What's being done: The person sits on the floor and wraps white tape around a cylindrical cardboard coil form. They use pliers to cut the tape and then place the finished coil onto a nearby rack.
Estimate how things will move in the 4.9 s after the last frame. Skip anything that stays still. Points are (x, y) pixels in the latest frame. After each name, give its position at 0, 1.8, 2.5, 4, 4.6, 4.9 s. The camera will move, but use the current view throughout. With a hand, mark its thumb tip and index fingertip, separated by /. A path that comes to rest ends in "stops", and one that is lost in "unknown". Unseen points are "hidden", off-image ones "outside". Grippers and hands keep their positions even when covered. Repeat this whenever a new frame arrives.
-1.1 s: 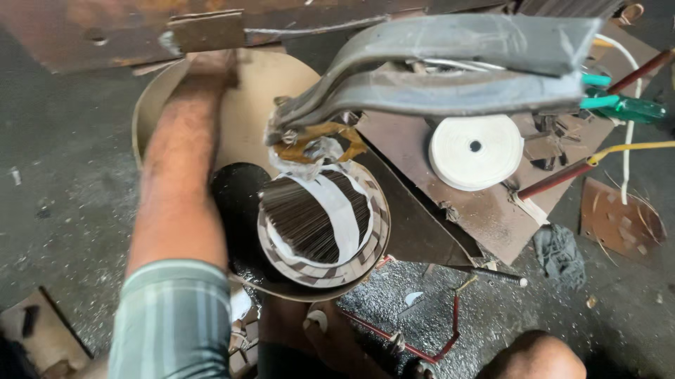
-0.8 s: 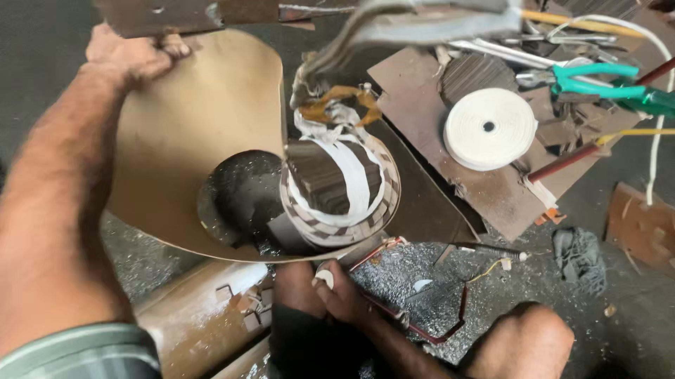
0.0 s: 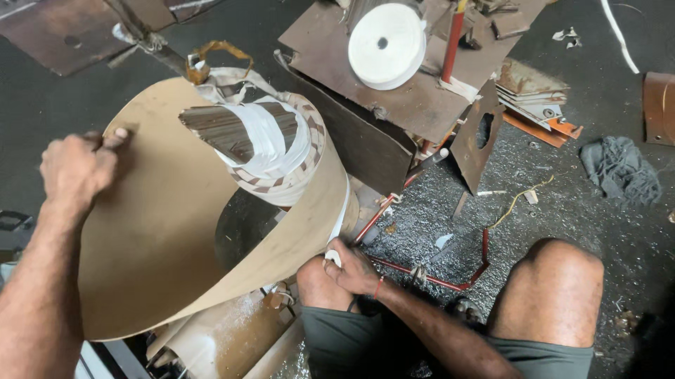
tan cardboard insulation sheet: (179, 242) (236, 220) (235, 186) (296, 204) (318, 197) (293, 207)
small white tape roll: (332, 258) (323, 253) (323, 247) (292, 243) (265, 217) (262, 198)
left hand: (124, 126)/(109, 133) (214, 90)/(204, 87) (324, 238)/(328, 243) (294, 235)/(296, 232) (269, 205)/(269, 205) (259, 186)/(262, 185)
right hand: (325, 262)/(328, 251) (317, 258)/(321, 246) (318, 251)/(323, 240) (318, 259)/(302, 241) (328, 297)/(290, 270) (325, 265)/(310, 254)

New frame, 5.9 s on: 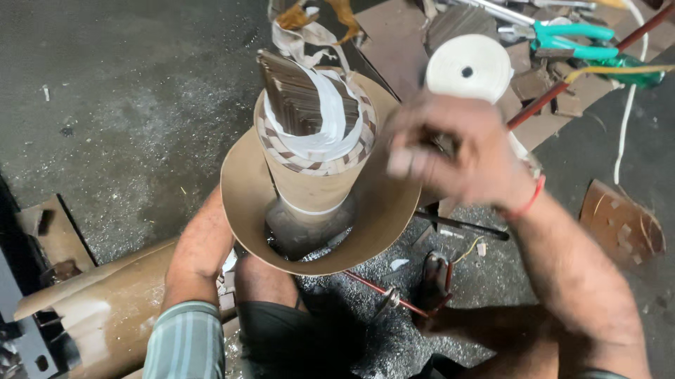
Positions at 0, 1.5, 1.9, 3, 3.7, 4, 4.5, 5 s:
tan cardboard insulation sheet: (327, 195) (327, 195) (327, 195) (327, 195) (327, 195) (327, 195) (302, 204) (300, 195)
small white tape roll: hidden hidden hidden (402, 74) (411, 281) (386, 293) (365, 306) (352, 309)
left hand: (286, 128)/(293, 132) (300, 112)/(286, 99) (293, 116)/(293, 112) (311, 120)/(310, 123) (298, 113)/(293, 92) (299, 116)/(293, 95) (173, 121)/(179, 111) (305, 241)/(243, 168)
right hand: (383, 157)/(376, 130) (304, 117)/(300, 123) (293, 113)/(290, 115) (407, 86)/(395, 60) (402, 272)/(408, 252) (377, 290)/(377, 278) (349, 311)/(348, 305) (340, 308)/(339, 304)

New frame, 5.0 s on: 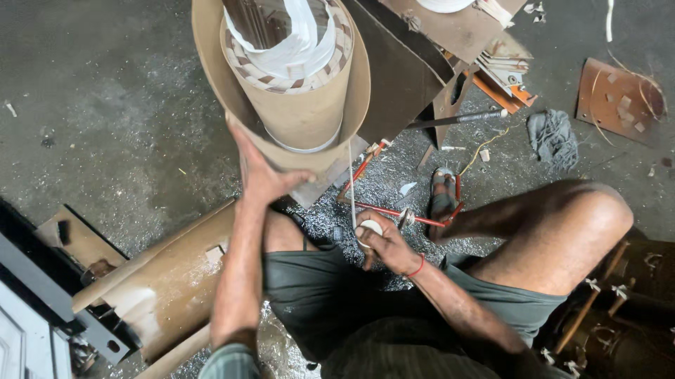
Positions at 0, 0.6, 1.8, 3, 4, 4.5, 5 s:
tan cardboard insulation sheet: (290, 132) (263, 131) hidden (277, 135) (304, 123) stops
small white tape roll: (369, 232) (303, 225) (285, 236) (295, 250) (240, 151) (249, 102) (258, 57)
left hand: (308, 181)/(227, 122) (267, 176)/(266, 173) (293, 220)/(284, 228) (300, 232)/(294, 243) (241, 133)/(247, 139) (259, 65)/(262, 65) (261, 44)/(255, 46)
right hand: (358, 233)/(355, 231) (293, 229)/(291, 225) unknown

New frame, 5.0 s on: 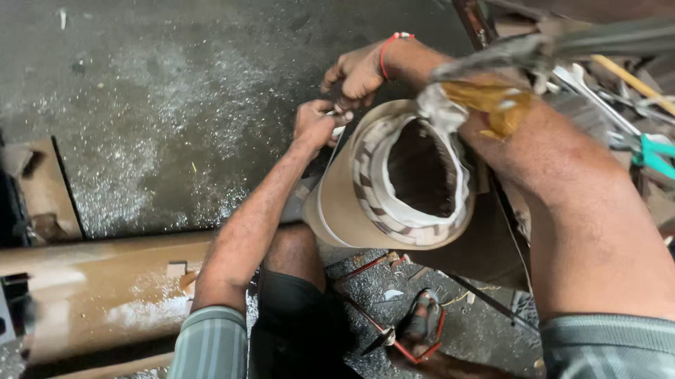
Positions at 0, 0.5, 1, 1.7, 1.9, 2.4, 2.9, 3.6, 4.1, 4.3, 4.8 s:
small white tape roll: (339, 122) (346, 115) (351, 87) (453, 139) (501, 163) (398, 288) (387, 306) (374, 337) (357, 310) (354, 307) (341, 299)
left hand: (349, 116)/(341, 111) (352, 98)/(336, 92) (344, 144)/(337, 137) (343, 141)/(341, 134) (337, 133)/(331, 123) (337, 113)/(339, 102) (343, 107)/(335, 85) (344, 242)/(302, 200) (341, 273)/(317, 243) (355, 284)/(357, 293) (345, 283)/(348, 293)
right hand: (347, 108)/(329, 94) (348, 114)/(335, 108) (347, 95)/(340, 89) (471, 118)/(469, 102) (494, 181)/(495, 154) (394, 279)/(400, 271) (371, 307)/(373, 300) (358, 332)/(363, 326) (345, 308)/(345, 302) (342, 303)/(344, 291) (329, 310)/(335, 286)

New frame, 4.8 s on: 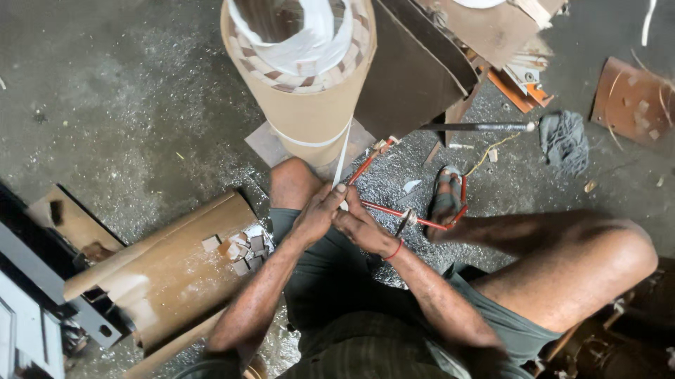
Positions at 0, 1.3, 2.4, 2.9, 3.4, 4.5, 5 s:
small white tape roll: (343, 203) hidden hidden hidden hidden (261, 196) (195, 193)
left hand: (340, 188)/(349, 196) (374, 183)/(369, 186) (357, 194)/(351, 191) (356, 194)/(350, 193) (350, 190)/(346, 195) (254, 199)/(245, 206) (292, 150)/(274, 144)
right hand: (334, 217)/(333, 195) (280, 145)/(267, 122) outside outside unknown

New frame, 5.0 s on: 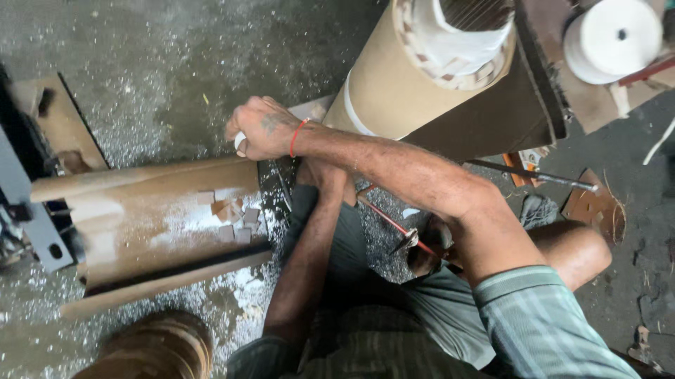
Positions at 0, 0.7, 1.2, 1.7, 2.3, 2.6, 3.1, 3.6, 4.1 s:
small white tape roll: (241, 141) (390, 60) outside (444, 101) (389, 181) (381, 178) (379, 208) (386, 226) (369, 218)
left hand: (343, 138)/(328, 127) (323, 113)/(315, 117) (317, 120)/(306, 120) (320, 119)/(307, 117) (302, 137)/(295, 134) (310, 139)/(297, 129) (283, 122)/(254, 101) (367, 160)/(307, 133) (357, 158)/(313, 131)

